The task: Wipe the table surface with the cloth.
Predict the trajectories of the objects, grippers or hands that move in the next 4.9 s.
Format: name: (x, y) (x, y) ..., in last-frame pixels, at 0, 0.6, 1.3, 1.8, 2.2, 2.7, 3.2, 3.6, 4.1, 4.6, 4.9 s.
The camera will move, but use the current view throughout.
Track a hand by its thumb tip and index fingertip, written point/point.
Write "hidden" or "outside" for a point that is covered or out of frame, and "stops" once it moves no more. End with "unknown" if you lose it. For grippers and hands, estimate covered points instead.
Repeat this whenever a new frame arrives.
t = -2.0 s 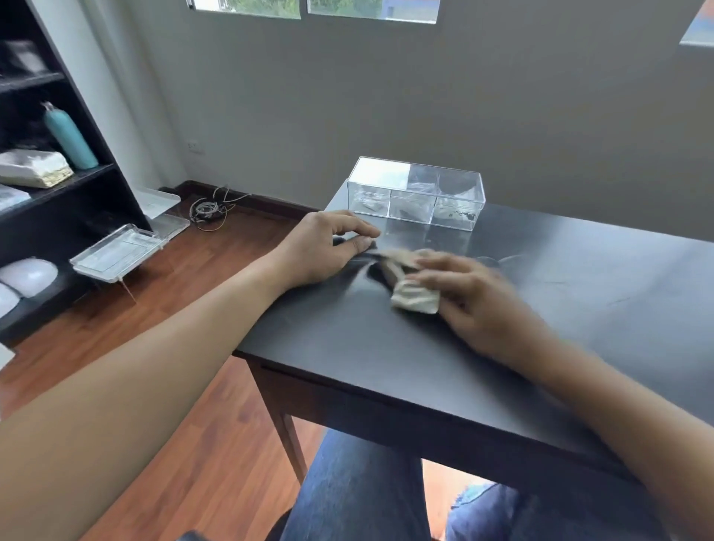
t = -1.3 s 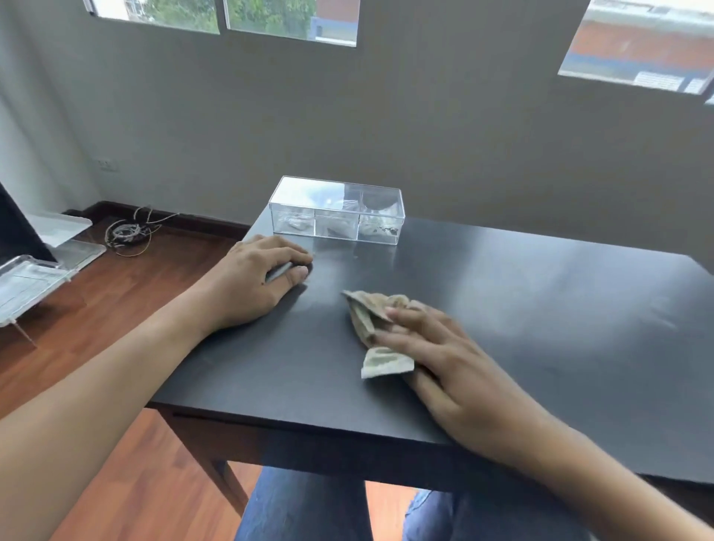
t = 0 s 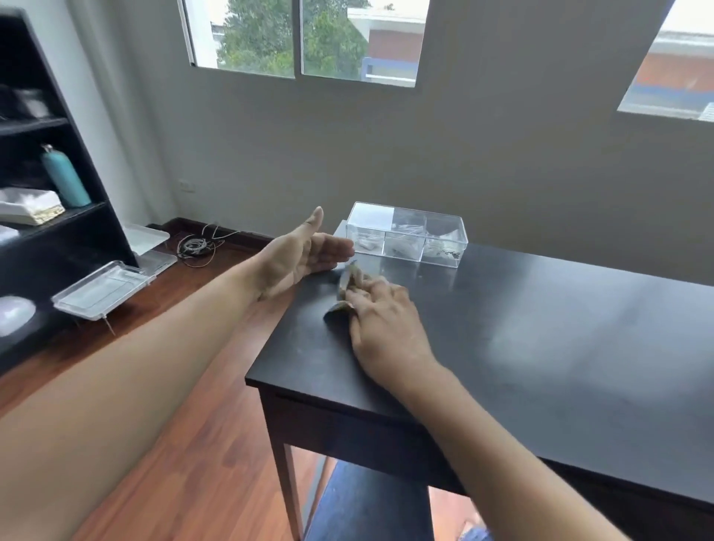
beige cloth: (351, 284) (464, 355) outside (600, 364) (630, 282) (638, 282) (523, 283) (510, 260) (418, 336) (573, 328) (662, 398)
left hand: (320, 212)/(350, 250) (455, 317)/(459, 310) (575, 334)/(561, 321) (548, 321)/(562, 320) (546, 311)/(552, 310) (516, 298)/(524, 300) (509, 303)/(494, 301) (503, 304)/(505, 297) (393, 292)/(412, 289) (435, 303)/(440, 297) (574, 339)/(574, 330)
right hand: (357, 312)/(348, 294) (478, 401)/(450, 355) outside (633, 396)/(598, 354) (645, 297)/(625, 283) (656, 304)/(628, 285) (553, 305)/(522, 287) (526, 282)/(500, 263) (432, 377)/(401, 341) (591, 364)/(553, 327) (707, 452)/(646, 399)

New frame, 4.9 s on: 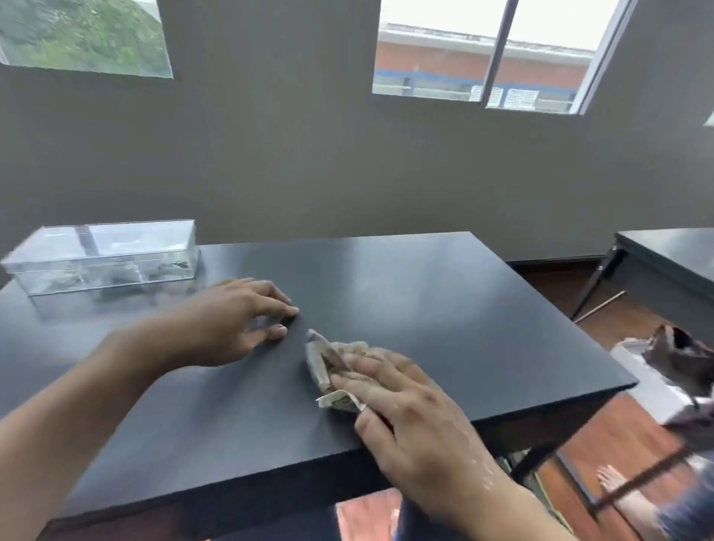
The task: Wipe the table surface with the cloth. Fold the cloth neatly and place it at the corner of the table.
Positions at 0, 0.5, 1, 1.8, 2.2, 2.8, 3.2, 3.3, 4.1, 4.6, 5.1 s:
beige cloth: (335, 368) (471, 341) (466, 247) (417, 294) (403, 306) (405, 283) (397, 291) (399, 290) (526, 260) (546, 315) (537, 286)
left hand: (286, 329)/(301, 316) (397, 319)/(409, 308) (370, 308)/(382, 300) (388, 306)/(379, 292) (369, 268)/(392, 243) (378, 259)/(392, 271) (372, 248)/(399, 254) (377, 247)/(406, 255) (471, 217)/(497, 199) (531, 222)/(573, 229) (527, 198)/(543, 191)
right hand: (361, 407)/(331, 371) (486, 374)/(464, 334) (464, 259)/(462, 248) (458, 245)/(430, 247) (440, 275)/(436, 270) (456, 211)/(448, 206) (424, 263)/(429, 307) (426, 260)/(403, 280) (592, 190)/(589, 184) (567, 298)/(565, 250) (591, 255)/(602, 225)

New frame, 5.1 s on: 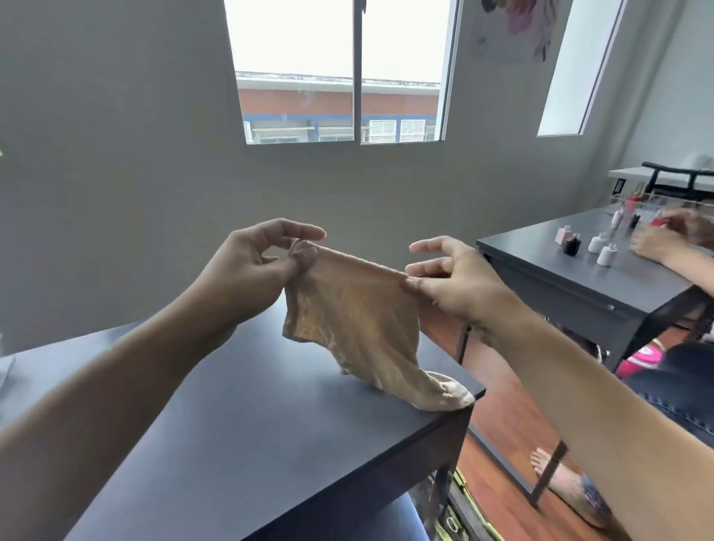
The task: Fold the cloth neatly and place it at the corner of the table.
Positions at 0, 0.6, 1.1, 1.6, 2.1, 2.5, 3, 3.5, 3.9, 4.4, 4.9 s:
beige cloth: (363, 323) (313, 323) (300, 261) (294, 363) (294, 352) (279, 294) (240, 305) (239, 391) (244, 389) (278, 357) (384, 384)
left hand: (314, 249)/(327, 240) (243, 221)/(256, 217) (181, 211)/(186, 234) (220, 340)/(205, 326) (213, 399)/(217, 389) (160, 226)/(177, 235) (101, 246)/(111, 271) (179, 349)/(201, 338) (233, 364)/(255, 358) (239, 313)/(245, 321) (336, 353)/(332, 350)
right hand: (404, 283)/(409, 253) (379, 312)/(376, 310) (381, 199)/(389, 224) (329, 343)/(338, 315) (370, 362)/(372, 362) (336, 207)/(332, 219) (348, 240)/(347, 256) (281, 335)/(298, 324) (237, 403)/(281, 400) (328, 295)/(332, 307) (392, 326)/(398, 323)

